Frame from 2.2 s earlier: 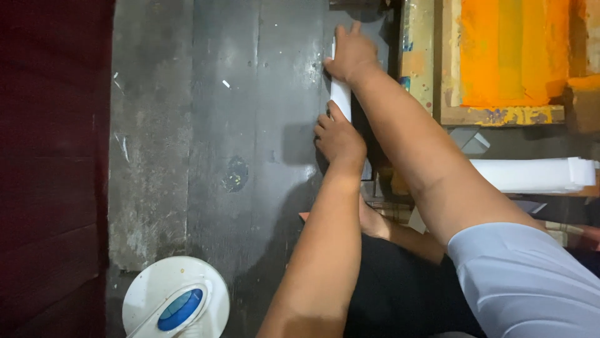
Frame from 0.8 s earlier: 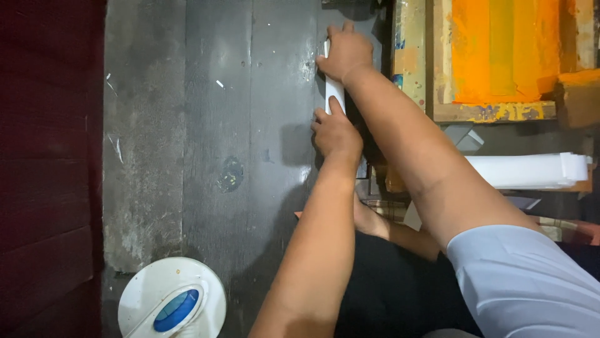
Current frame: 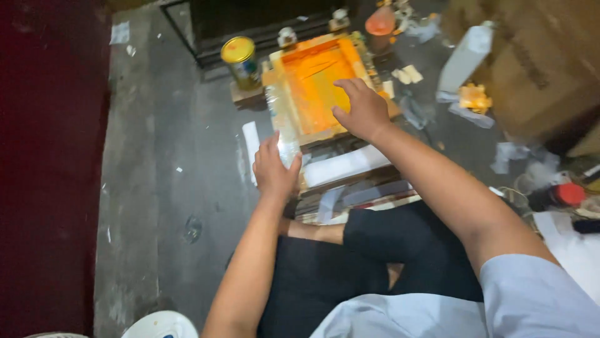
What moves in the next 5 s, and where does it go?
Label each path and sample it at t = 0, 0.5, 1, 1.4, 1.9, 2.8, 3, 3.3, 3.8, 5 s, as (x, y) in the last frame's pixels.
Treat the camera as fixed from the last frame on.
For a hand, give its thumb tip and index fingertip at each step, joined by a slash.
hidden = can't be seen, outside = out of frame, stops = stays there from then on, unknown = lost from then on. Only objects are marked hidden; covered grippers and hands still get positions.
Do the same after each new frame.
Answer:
thick stack of white ribbon strips: (345, 165) (345, 165) (346, 151) (348, 146) (358, 135) (383, 101) stops
single translucent white ribbon strip: hidden hidden hidden hidden hidden (308, 135) (301, 141) (308, 138) (330, 140) (348, 134)
left hand: (300, 157)/(278, 134) (324, 159)/(310, 132) (323, 170)/(315, 151) (319, 172)/(313, 154) (320, 167)/(315, 149) (302, 148)/(294, 140) (304, 154)/(303, 146) (306, 153)/(303, 140) (323, 176)/(319, 149) (324, 170)/(324, 157)
right hand: (336, 110)/(335, 84) (391, 124)/(395, 114) (370, 156)/(363, 142) (370, 156)/(360, 142) (372, 150)/(363, 136) (348, 150)/(342, 129) (335, 161)/(328, 137) (330, 164)/(322, 152) (335, 147)/(333, 142) (368, 102)/(362, 93)

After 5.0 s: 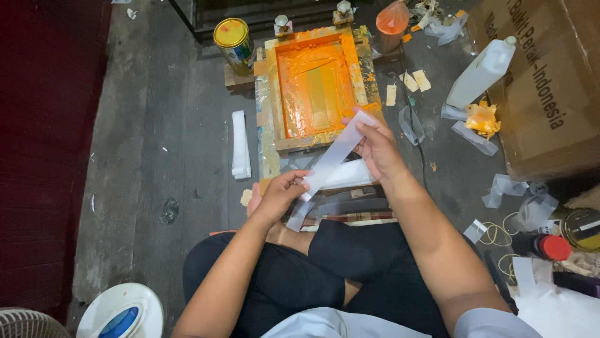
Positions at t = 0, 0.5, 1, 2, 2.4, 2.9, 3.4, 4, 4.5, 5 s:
single translucent white ribbon strip: (337, 153) (332, 145) (327, 146) (333, 157) (329, 158) (308, 159) (309, 168) (302, 159) (312, 123) (318, 120)
wooden printing screen with orange ink: (317, 88) (317, 88) (317, 88) (317, 88) (317, 88) (317, 88) (317, 88) (312, 64) (312, 58) (308, 60)
wooden squeegee: (369, 115) (369, 115) (369, 115) (369, 115) (369, 115) (363, 121) (359, 125) (362, 71) (370, 48) (367, 47)
left hand: (309, 188)/(311, 173) (306, 183)/(303, 172) (306, 181)/(304, 173) (311, 190)/(310, 178) (310, 186)/(310, 177) (301, 178)/(299, 170) (301, 184)/(298, 172) (287, 183)/(286, 165) (320, 152)/(312, 137) (319, 154)/(319, 138)
right hand: (359, 122)/(356, 109) (326, 159)/(325, 150) (325, 171)/(320, 161) (362, 125)/(362, 121) (359, 125)/(359, 119) (354, 147)/(349, 118) (354, 142)/(348, 120) (357, 99)/(349, 73) (359, 82)/(355, 53) (357, 85)/(352, 57)

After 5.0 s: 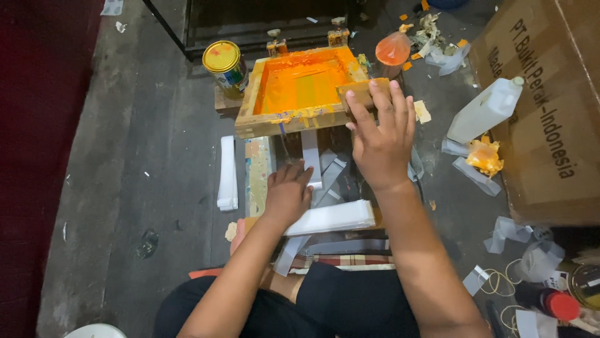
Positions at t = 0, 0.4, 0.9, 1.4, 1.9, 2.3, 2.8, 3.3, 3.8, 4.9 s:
wooden printing screen with orange ink: (301, 90) (302, 91) (304, 91) (311, 117) stops
wooden squeegee: (362, 94) (358, 96) (359, 102) (355, 162) (356, 170) (326, 139) (287, 118) (280, 134) (286, 109) (273, 123)
left hand: (310, 188)/(312, 170) (310, 186)/(313, 168) (285, 171)/(270, 162) (268, 174)/(255, 158) (274, 177)/(264, 162) (273, 179)/(263, 163) (273, 180)/(263, 163) (270, 179)/(262, 162) stops
right hand: (352, 122)/(347, 95) (352, 124)/(347, 95) (352, 127)/(347, 100) (351, 179)/(341, 148) (355, 174)/(345, 156) (352, 143)/(338, 130) (313, 131)/(301, 117) (316, 139)/(308, 134) (312, 122)/(305, 104) (309, 129)/(302, 119)

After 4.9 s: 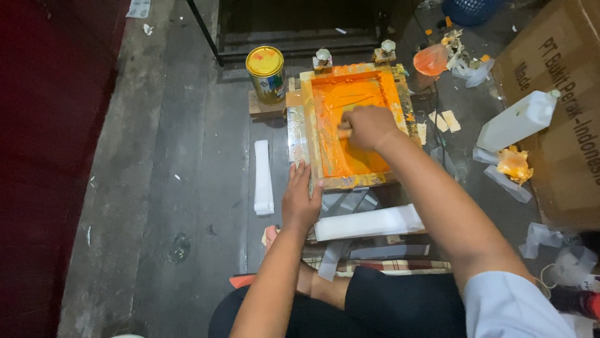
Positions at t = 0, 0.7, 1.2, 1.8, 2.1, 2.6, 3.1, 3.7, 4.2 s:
wooden squeegee: (350, 131) (349, 131) (358, 163) (347, 116) (345, 117) (352, 145) (359, 171) (349, 124) (350, 130)
right hand: (357, 136)/(348, 126) (354, 147)/(341, 121) (367, 169)/(355, 164) (354, 127)/(343, 114) (347, 132)/(344, 121) (357, 156)/(347, 136) (366, 176)/(357, 172) (350, 140)/(343, 121) (359, 140)/(340, 115)

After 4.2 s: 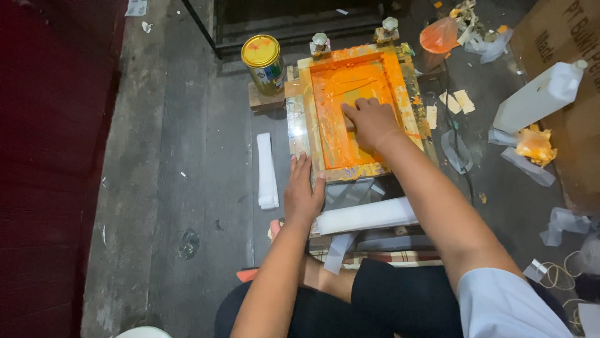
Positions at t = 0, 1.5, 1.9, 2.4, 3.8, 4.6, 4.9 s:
wooden squeegee: (353, 120) (350, 115) (359, 150) (361, 161) (362, 161) (347, 118) (347, 121)
right hand: (363, 131)/(342, 105) (354, 125)/(340, 103) (369, 161)/(355, 150) (369, 171)/(356, 159) (369, 172)/(358, 165) (347, 130)/(339, 105) (344, 127)/(336, 105)

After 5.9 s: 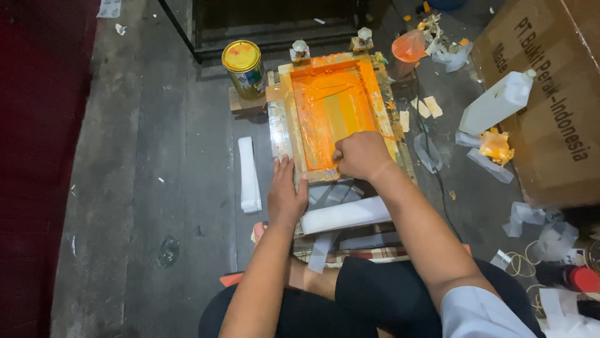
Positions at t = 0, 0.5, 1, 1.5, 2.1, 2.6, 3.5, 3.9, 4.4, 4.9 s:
wooden squeegee: (342, 156) (329, 125) (336, 143) (339, 158) (327, 105) (329, 122) (335, 150) (329, 123) (332, 132) (339, 158)
right hand: (349, 163)/(345, 158) (334, 133)/(326, 121) (344, 154)/(336, 135) (341, 160)/(344, 158) (330, 110)/(326, 97) (329, 126)/(331, 120) (340, 159)/(340, 156) (330, 133)/(325, 112) (335, 145)/(326, 119) (346, 165)/(337, 153)

